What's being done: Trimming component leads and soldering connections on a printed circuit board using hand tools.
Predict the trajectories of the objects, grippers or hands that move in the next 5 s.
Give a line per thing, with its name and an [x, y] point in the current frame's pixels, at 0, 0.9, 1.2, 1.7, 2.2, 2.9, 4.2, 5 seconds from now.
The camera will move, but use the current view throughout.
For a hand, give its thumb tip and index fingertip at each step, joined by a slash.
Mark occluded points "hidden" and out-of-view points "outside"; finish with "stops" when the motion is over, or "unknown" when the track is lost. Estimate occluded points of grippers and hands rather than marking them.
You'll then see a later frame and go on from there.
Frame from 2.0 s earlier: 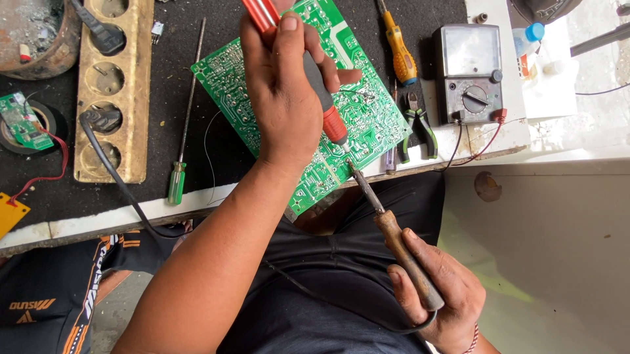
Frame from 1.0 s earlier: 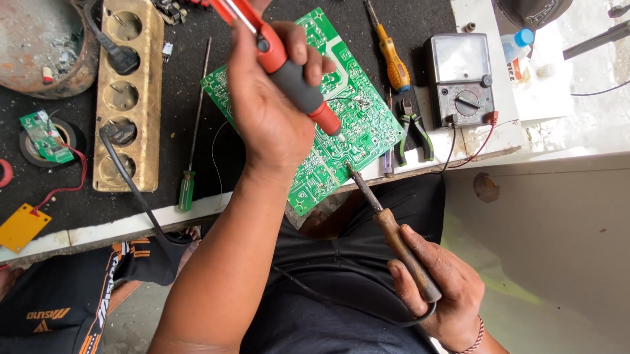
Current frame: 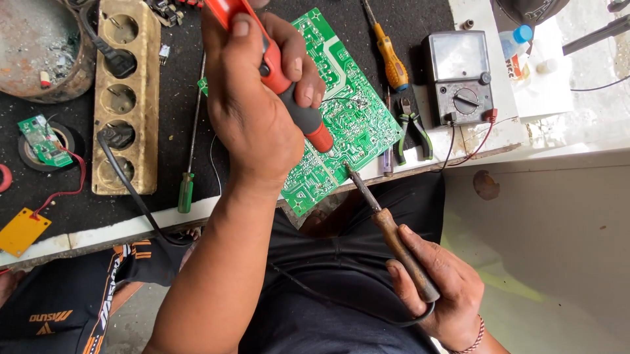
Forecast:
red and black desoldering pump: [271, 71] [313, 80] [336, 80] [389, 59] [399, 67] [407, 71] [333, 66] [333, 65]
left hand: [247, 23]/[266, 18] [326, 68]/[327, 29] [350, 75]/[356, 28] [402, 58]/[424, 23] [407, 77]/[429, 59] [414, 79]/[435, 64] [329, 41]/[354, 20] [333, 45]/[353, 27]

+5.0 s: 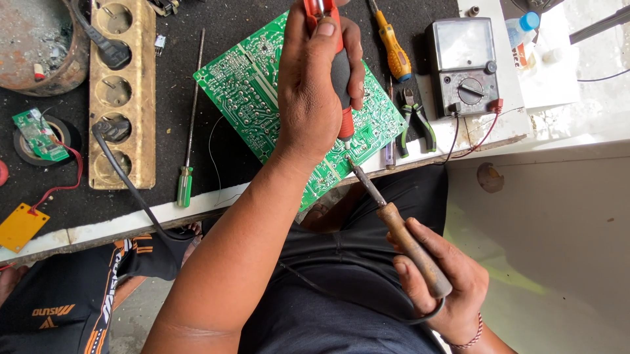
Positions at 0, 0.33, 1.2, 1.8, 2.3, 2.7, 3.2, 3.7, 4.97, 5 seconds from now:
red and black desoldering pump: [334, 51] [334, 52] [334, 52] [331, 51] [293, 70] [291, 61] [312, 55] [321, 54] [354, 65] [354, 65]
soldering iron with wooden handle: [396, 223] [391, 225] [401, 218] [400, 219] [399, 218] [399, 219] [398, 219] [388, 226] [385, 230] [383, 230]
left hand: [333, 29]/[354, 10] [333, 30]/[355, 14] [332, 30]/[357, 13] [319, 23]/[359, 6] [224, 8]/[297, 85] [269, 29]/[294, 44] [310, 19]/[309, 16] [339, 30]/outside [366, 70]/[386, 28] [367, 71]/[386, 32]
right hand: [399, 261]/[414, 224] [390, 264]/[409, 227] [406, 255]/[416, 221] [404, 256]/[414, 222] [403, 256]/[416, 222] [403, 255]/[416, 223] [403, 256]/[416, 224] [385, 268]/[406, 232] [376, 272]/[399, 231] [376, 272]/[399, 231]

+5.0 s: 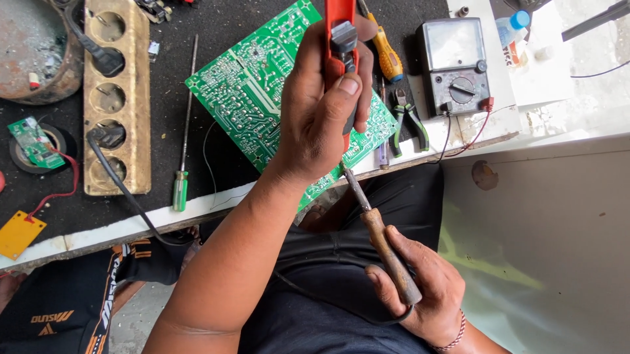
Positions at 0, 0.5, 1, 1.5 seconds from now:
red and black desoldering pump: [341, 69] [338, 67] [337, 60] [256, 41]
soldering iron with wooden handle: [378, 230] [379, 229] [378, 231] [430, 179]
left hand: [353, 75]/[371, 36] [355, 67]/[367, 51] [353, 61]/[368, 58] [255, 29]/outside
right hand: [371, 272]/[393, 231] [373, 272]/[394, 234] [369, 274]/[394, 233] [403, 223]/[422, 196]

